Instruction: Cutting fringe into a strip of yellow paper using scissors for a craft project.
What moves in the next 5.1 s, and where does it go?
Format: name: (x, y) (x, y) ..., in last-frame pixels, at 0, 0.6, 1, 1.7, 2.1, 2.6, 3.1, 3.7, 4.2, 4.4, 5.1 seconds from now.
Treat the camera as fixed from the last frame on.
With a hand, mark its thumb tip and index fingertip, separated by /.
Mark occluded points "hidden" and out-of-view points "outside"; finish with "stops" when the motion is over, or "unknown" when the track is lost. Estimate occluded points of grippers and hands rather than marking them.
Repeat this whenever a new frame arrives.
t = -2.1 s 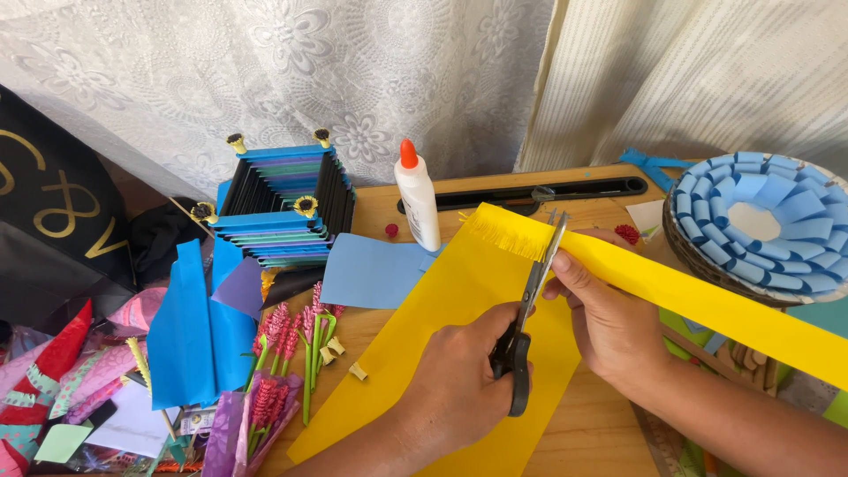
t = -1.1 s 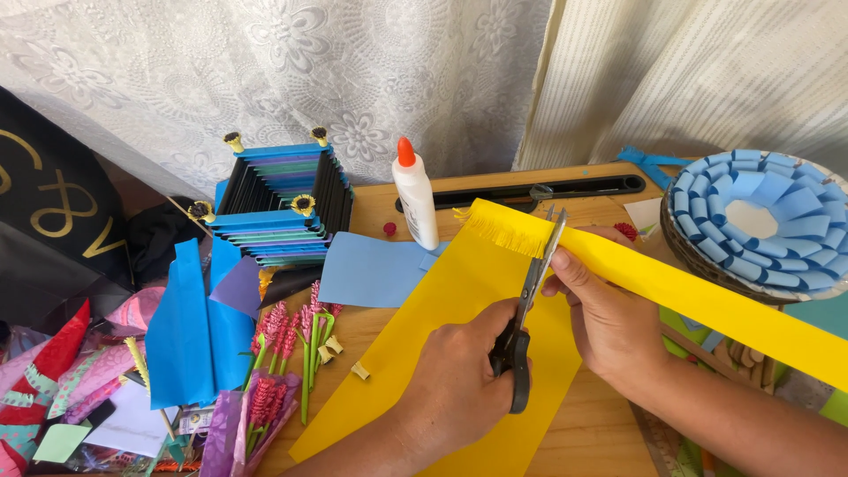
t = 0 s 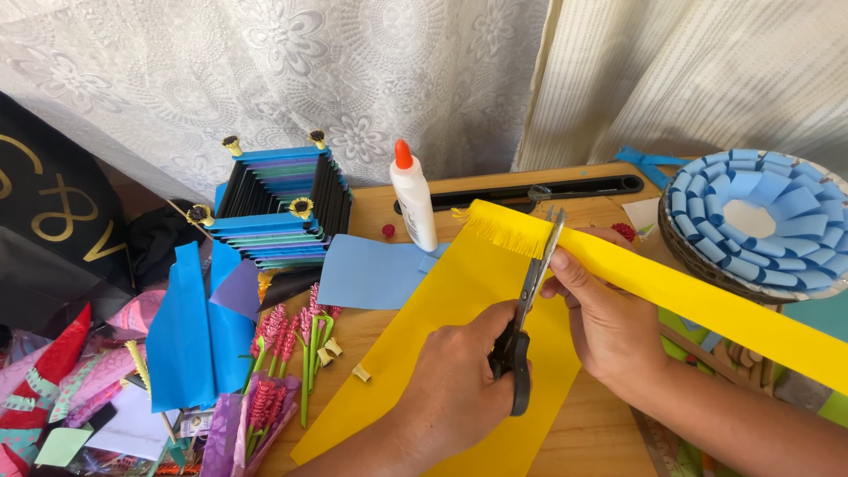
right hand: (557, 258)/(563, 236) (574, 250)/(566, 240) (565, 250)/(573, 222) (565, 261)/(571, 243) (554, 262)/(563, 248) (551, 264)/(560, 250) (548, 269)/(562, 251) (550, 265)/(562, 248) (550, 266)/(563, 248) (551, 263)/(565, 248) (556, 263)/(567, 247)

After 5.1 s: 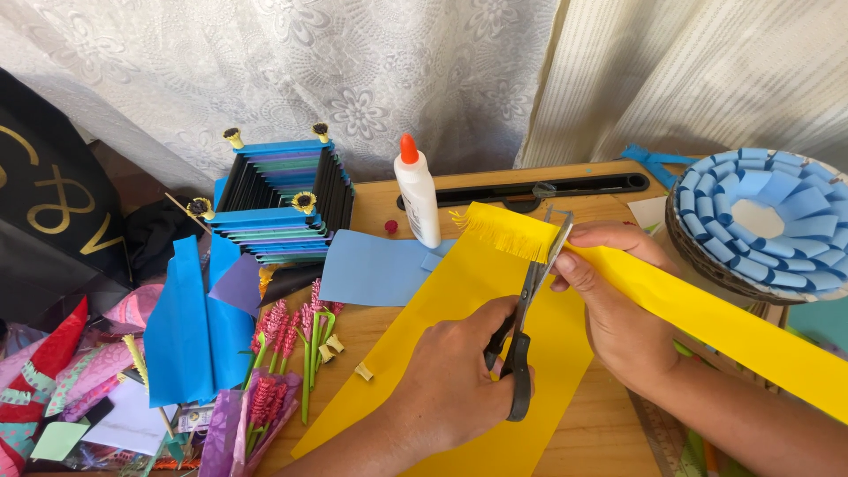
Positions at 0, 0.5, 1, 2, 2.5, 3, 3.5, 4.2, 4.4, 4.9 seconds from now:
left hand: (518, 373)/(530, 327) (524, 375)/(530, 338) (519, 365)/(535, 319) (519, 375)/(526, 336) (518, 373)/(537, 322) (529, 380)/(535, 333) (516, 366)/(534, 322) (517, 370)/(537, 326) (520, 375)/(524, 345) (522, 377)/(538, 322)

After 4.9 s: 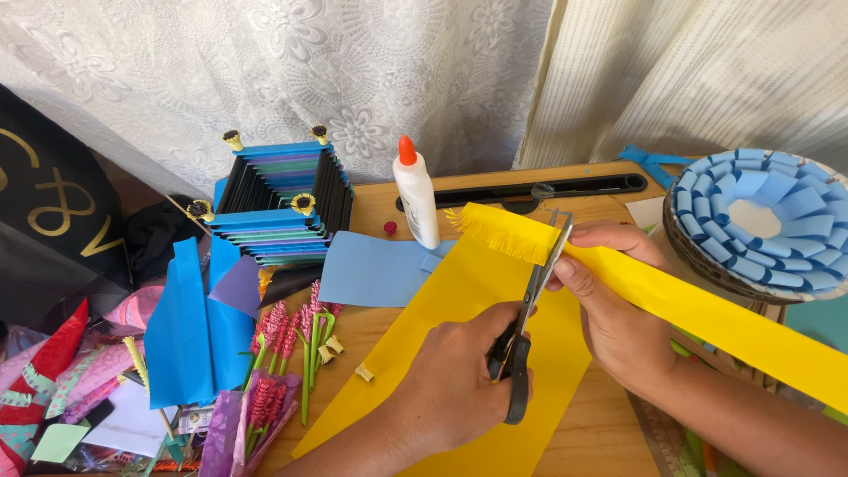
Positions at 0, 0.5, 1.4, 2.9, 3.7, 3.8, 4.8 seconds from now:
left hand: (520, 377)/(536, 322) (528, 382)/(535, 324) (521, 376)/(537, 324) (501, 368)/(515, 346) (519, 374)/(527, 335) (524, 380)/(533, 326) (518, 372)/(536, 323)

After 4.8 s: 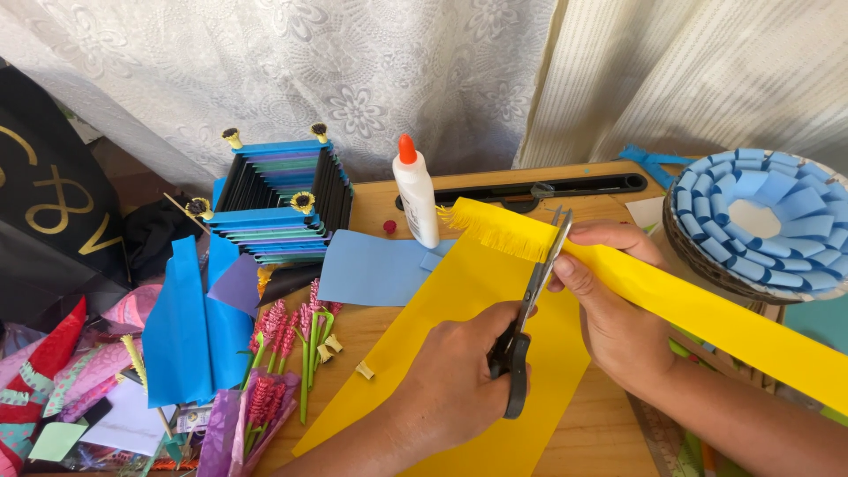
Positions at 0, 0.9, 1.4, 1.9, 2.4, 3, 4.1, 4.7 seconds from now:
black-handled scissors: (529, 301) (526, 302) (525, 298) (540, 280) stops
fringed yellow paper strip: (653, 290) (655, 292) (655, 290) (656, 276) (647, 261) (647, 261) (658, 265) (654, 264)
left hand: (519, 371)/(536, 323) (522, 374)/(527, 336) (523, 369)/(528, 323) (522, 354)/(529, 315) (535, 348)/(546, 300) (532, 348)/(550, 302) (533, 350)/(550, 304) (531, 348)/(545, 310)
right hand: (563, 265)/(576, 245) (560, 265)/(574, 246) (573, 259)/(576, 245) (572, 247)/(585, 231) (575, 241)/(587, 223) stops

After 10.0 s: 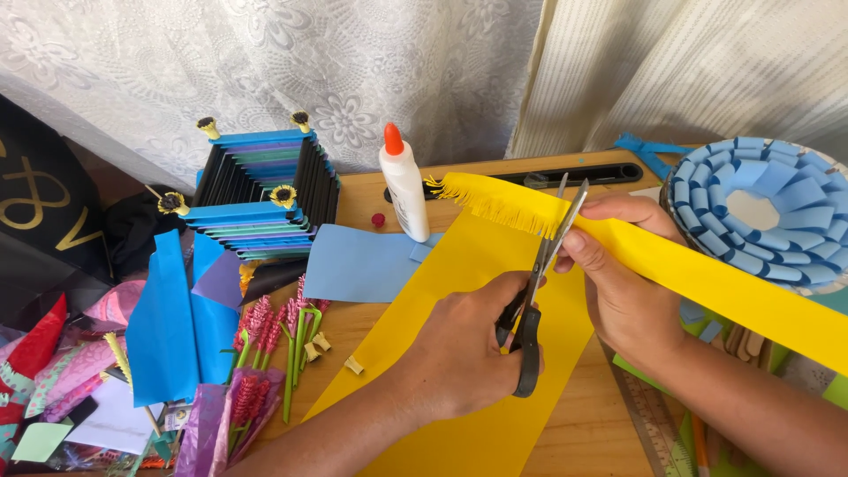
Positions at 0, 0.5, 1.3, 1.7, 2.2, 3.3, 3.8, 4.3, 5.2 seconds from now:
left hand: (528, 351)/(545, 300) (529, 353)/(536, 314) (526, 351)/(535, 315) (520, 346)/(539, 300) (517, 345)/(538, 306) (522, 349)/(543, 299) (525, 350)/(538, 308) (529, 353)/(538, 317) (518, 346)/(525, 317)

